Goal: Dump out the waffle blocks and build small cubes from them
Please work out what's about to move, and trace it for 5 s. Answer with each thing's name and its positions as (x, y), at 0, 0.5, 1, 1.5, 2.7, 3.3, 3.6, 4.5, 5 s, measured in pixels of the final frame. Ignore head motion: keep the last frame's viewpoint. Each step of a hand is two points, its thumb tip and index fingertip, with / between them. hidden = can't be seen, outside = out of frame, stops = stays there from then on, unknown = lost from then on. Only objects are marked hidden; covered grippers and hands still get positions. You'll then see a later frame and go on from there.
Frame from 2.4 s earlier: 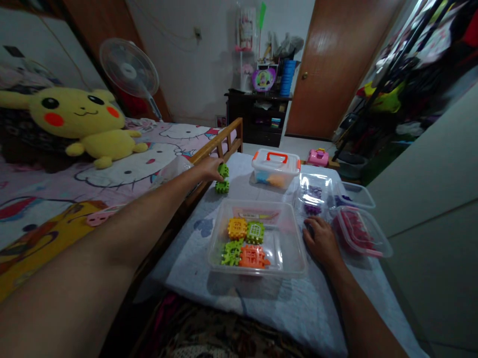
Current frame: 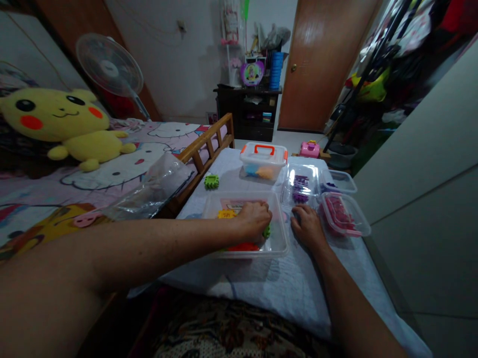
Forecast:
stack of green waffle blocks: (266, 231) (266, 226) (259, 220) stops
stack of green waffle blocks: (211, 182) (211, 182) (211, 182) (214, 181) (244, 201) (269, 238) (267, 241) (262, 239) (262, 239)
left hand: (261, 241)/(266, 220) (265, 232)/(263, 216) (200, 174)/(209, 160) (208, 189)/(216, 178) (237, 218)/(247, 202) (265, 254)/(266, 234) (266, 256)/(270, 231) (240, 244)/(246, 231) (242, 235)/(243, 237)

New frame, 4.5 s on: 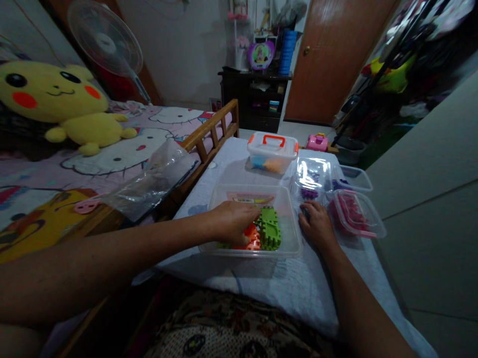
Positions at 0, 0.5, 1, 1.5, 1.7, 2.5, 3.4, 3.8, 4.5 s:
stack of orange waffle blocks: (251, 238) (250, 237) (250, 237) (246, 241) (246, 241) (246, 241) (246, 241) (246, 241) (241, 240)
left hand: (247, 240)/(253, 226) (250, 231)/(250, 232) (248, 236)/(254, 233) (256, 224)/(269, 224) (269, 239)/(274, 231) (267, 244)/(274, 236) (267, 220)/(276, 220) (210, 197)/(210, 186) (218, 209)/(221, 192)
right hand: (301, 214)/(298, 207) (301, 213)/(299, 207) (301, 213)/(298, 207) (301, 213)/(298, 207) (301, 213)/(299, 207) (301, 213)/(298, 207) (301, 213)/(298, 207) (303, 214)/(299, 207) (297, 212)/(287, 212)

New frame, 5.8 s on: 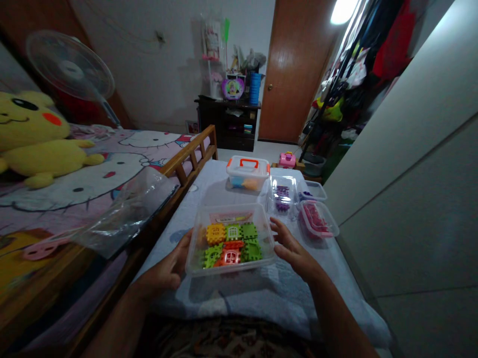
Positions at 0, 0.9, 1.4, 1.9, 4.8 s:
stack of green waffle blocks: (249, 232) (236, 242) (222, 241) (215, 236) hidden
stack of green waffle blocks: (252, 252) (214, 254) (204, 244) (196, 230) hidden
open clear plastic tub: (231, 240) (219, 229) (218, 221) (210, 214) hidden
stack of orange waffle blocks: (231, 255) (208, 232) (203, 224) (203, 214) (268, 246)
right hand: (271, 245)/(269, 218) (252, 230)/(249, 230) (244, 236)/(243, 232) (230, 240)/(233, 234) (253, 224)/(252, 213)

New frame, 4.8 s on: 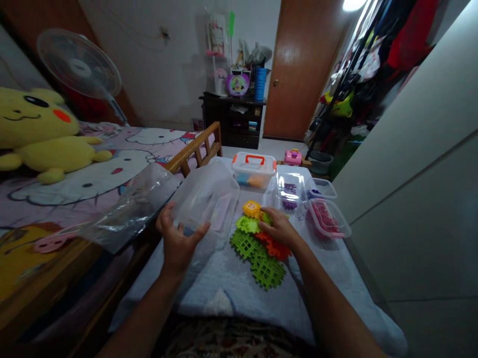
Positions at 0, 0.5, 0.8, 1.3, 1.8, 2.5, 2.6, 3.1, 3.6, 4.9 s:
open clear plastic tub: hidden (214, 196) (215, 195) (216, 195) (204, 179) (212, 160) (214, 158) stops
right hand: (259, 223)/(258, 211) (268, 220)/(265, 213) (270, 220)/(267, 214) (271, 221)/(268, 215) (271, 221)/(268, 215) (271, 221)/(267, 215) (271, 221)/(267, 215) (270, 221)/(267, 216) (271, 221)/(267, 215) (218, 183)/(214, 173)

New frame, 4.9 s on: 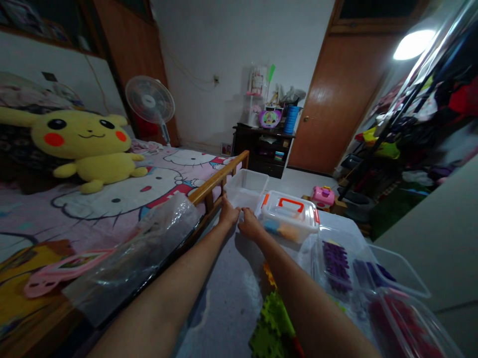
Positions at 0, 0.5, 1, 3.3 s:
clear box with orange latches: (288, 225) (288, 225) (288, 225) (258, 251)
clear lid with orange handle: (290, 209) (290, 209) (290, 209) (260, 237)
left hand: (238, 208)/(229, 191) (244, 203)/(232, 188) (241, 204)/(232, 191) (233, 238)/(232, 237)

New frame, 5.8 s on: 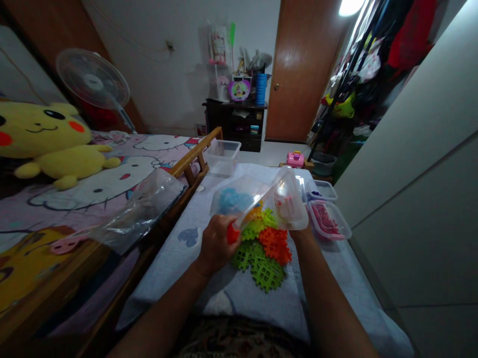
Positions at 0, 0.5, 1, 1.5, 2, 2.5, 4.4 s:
clear box with orange latches: (240, 199) (233, 196) (209, 197) (210, 203) (217, 202) (221, 200) (225, 194)
clear lid with orange handle: hidden hidden (281, 202) (235, 193) (218, 190) (220, 189) (223, 183)
left hand: (235, 229)/(237, 219) (229, 221)/(227, 212) (197, 204)/(177, 195) (193, 199)/(187, 197) (190, 190)/(194, 194) (201, 194)/(195, 192) (208, 189)/(203, 183)

